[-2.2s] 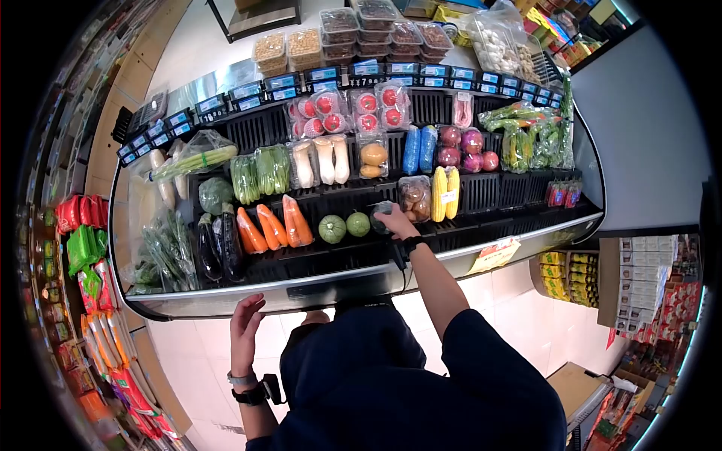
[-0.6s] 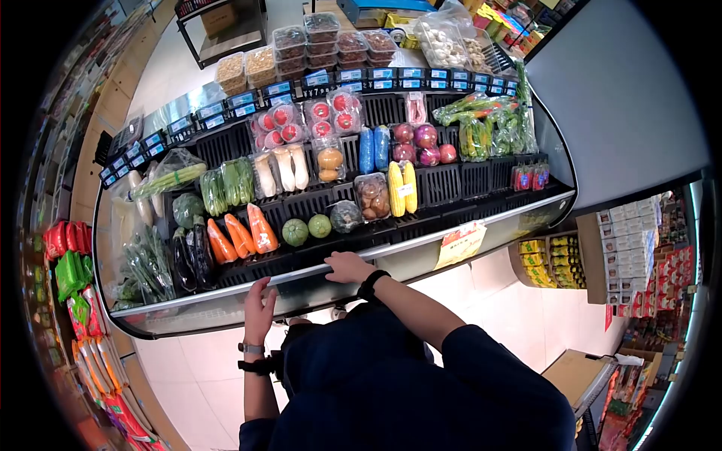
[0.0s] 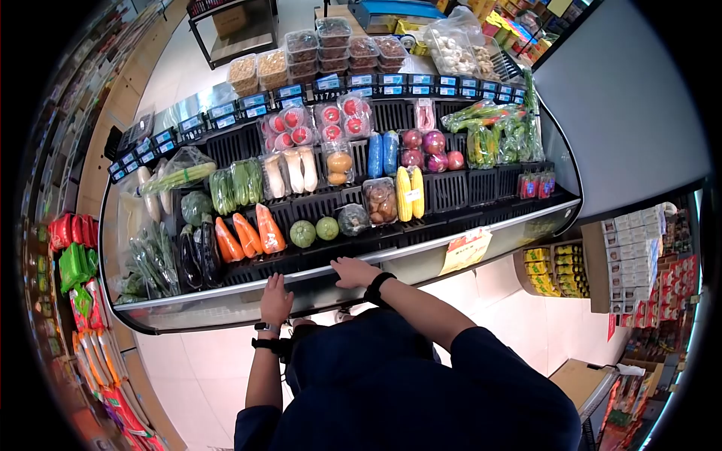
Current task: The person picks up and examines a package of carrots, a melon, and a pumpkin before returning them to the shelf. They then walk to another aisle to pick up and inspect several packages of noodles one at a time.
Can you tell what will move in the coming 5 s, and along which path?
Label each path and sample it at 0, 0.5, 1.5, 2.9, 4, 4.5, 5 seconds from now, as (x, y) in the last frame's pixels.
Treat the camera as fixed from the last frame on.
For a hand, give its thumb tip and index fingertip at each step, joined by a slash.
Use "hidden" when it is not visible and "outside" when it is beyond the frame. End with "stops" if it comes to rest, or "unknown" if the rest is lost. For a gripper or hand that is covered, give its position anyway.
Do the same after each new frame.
right hand: (339, 284)/(334, 260) (339, 290)/(333, 258) (340, 291)/(334, 258) (340, 271)/(338, 262) (339, 269)/(338, 260) stops

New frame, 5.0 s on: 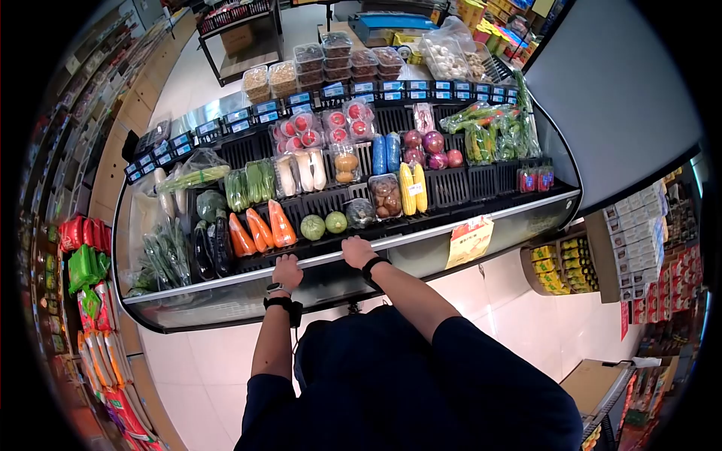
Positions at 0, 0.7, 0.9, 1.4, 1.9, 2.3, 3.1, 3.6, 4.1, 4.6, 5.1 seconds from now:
left hand: (296, 266)/(294, 258) (236, 312)/(233, 300) (230, 364)/(226, 353) (242, 431)/(235, 423) outside outside outside outside outside outside unknown
right hand: (343, 252)/(346, 246) (351, 271)/(351, 253) (358, 292)/(360, 277) (302, 323)/(300, 307) (206, 349)/(201, 340) (153, 360)/(150, 355) (145, 445)/(145, 445) (131, 444)/(131, 441) outside unknown

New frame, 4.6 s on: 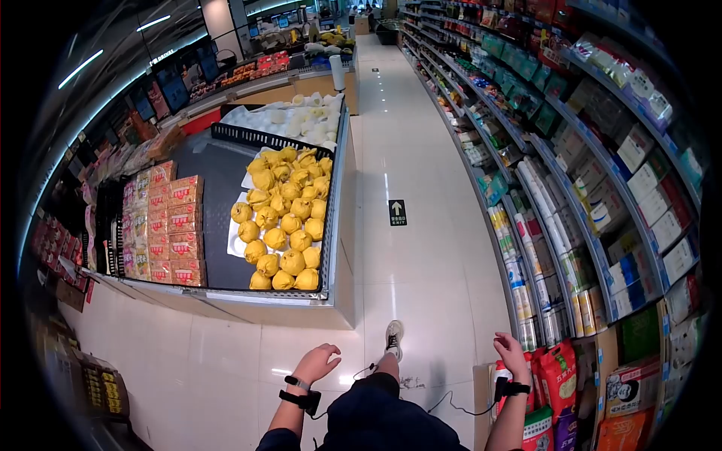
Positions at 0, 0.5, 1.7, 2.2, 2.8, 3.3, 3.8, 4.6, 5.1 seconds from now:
white noodle pack with orange lettering: hidden hidden (568, 144) (564, 149) (555, 129) (546, 128) (525, 134) (523, 124) (523, 119)
left hand: (339, 357)/(337, 351) (404, 230)/(403, 227) (466, 133)/(465, 131) (509, 113)/(511, 113) (542, 137)/(549, 139) (535, 133)/(537, 138) (515, 139)/(518, 144) (519, 128)/(522, 135) (517, 124)/(522, 129)
right hand: (495, 340)/(498, 332) (539, 265)/(542, 259) (564, 161)/(566, 162) (568, 152)/(577, 158) (551, 129)/(557, 130) (537, 130)/(539, 137) (517, 137)/(520, 145) (510, 131)/(517, 139) (510, 127)/(517, 135)

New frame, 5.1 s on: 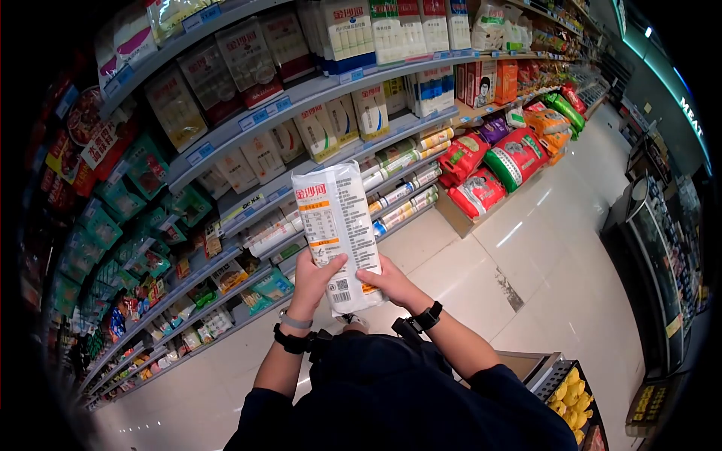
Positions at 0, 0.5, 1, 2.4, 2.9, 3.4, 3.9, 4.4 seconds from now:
white noodle pack with orange lettering: (338, 237) (350, 241) (305, 248) (264, 165) (267, 173) (270, 158) stops
white noodle pack with green stripe: (318, 132) (318, 132) (318, 132) (318, 132) (318, 132) (318, 132) (320, 133) (340, 121)
left hand: (343, 253)/(340, 241) (354, 255)/(351, 240) (310, 269)/(311, 253) (260, 171)/(255, 169) (260, 173)/(257, 172) (266, 168)/(264, 172) (321, 140)/(313, 143) (341, 135)/(333, 127)
right hand: (356, 269)/(349, 252) (366, 270)/(359, 253) (357, 257)/(355, 230) (271, 162)/(278, 157) (276, 166)/(277, 160) (298, 151)/(303, 147) (322, 135)/(327, 122) (345, 127)/(339, 116)

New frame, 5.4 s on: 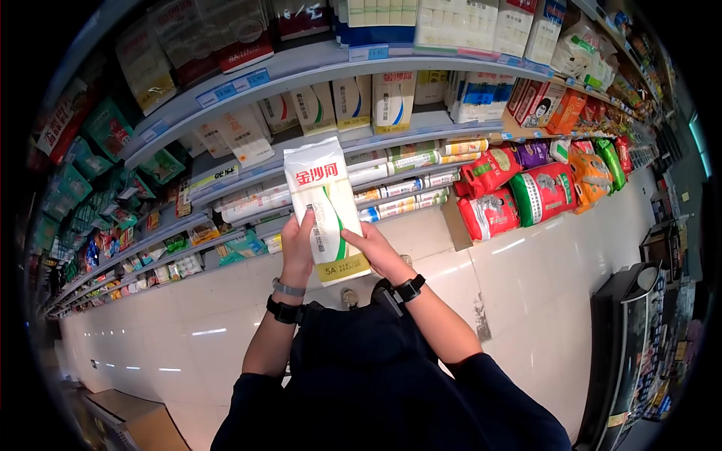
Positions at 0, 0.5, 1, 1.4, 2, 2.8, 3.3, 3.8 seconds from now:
white noodle pack with green stripe: (327, 211) (353, 184) (313, 205) (301, 199) (300, 180) (288, 180) (288, 178) (286, 198)
left hand: (309, 208)/(319, 202) (328, 213)/(322, 193) (308, 216)/(312, 202) (299, 211)/(290, 189) (284, 187)/(285, 169) (297, 199)/(281, 172) (292, 202)/(269, 175) (284, 209)/(294, 201)
right hand: (343, 228)/(335, 222) (364, 210)/(359, 202) (337, 239)/(330, 220) (325, 228)/(320, 209) (317, 214)/(318, 194) (310, 219)/(310, 196) (306, 219)/(306, 200) (317, 226)/(324, 198)

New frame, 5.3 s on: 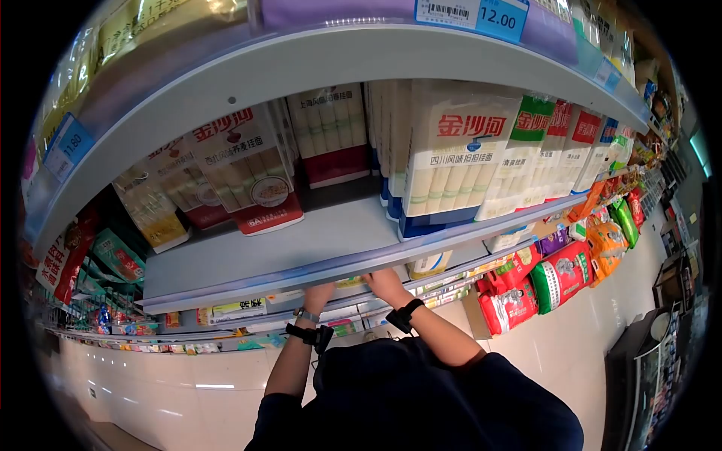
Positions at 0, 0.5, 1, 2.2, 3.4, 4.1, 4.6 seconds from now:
white noodle pack with blue stripe: (429, 265) (426, 266) (415, 267) (416, 396) (483, 375) (480, 382) (445, 346)
left hand: (332, 270)/(330, 266) (327, 268)/(323, 264) (274, 339)/(275, 330) (405, 409)/(406, 395) (477, 387)/(468, 376) (479, 391)/(473, 381) (435, 347)/(432, 343)
right hand: (361, 270)/(364, 263) (428, 255)/(439, 246) (422, 271)/(427, 252) (423, 405)/(417, 383) (494, 382)/(480, 366) (491, 368)/(485, 362) (457, 342)/(446, 332)

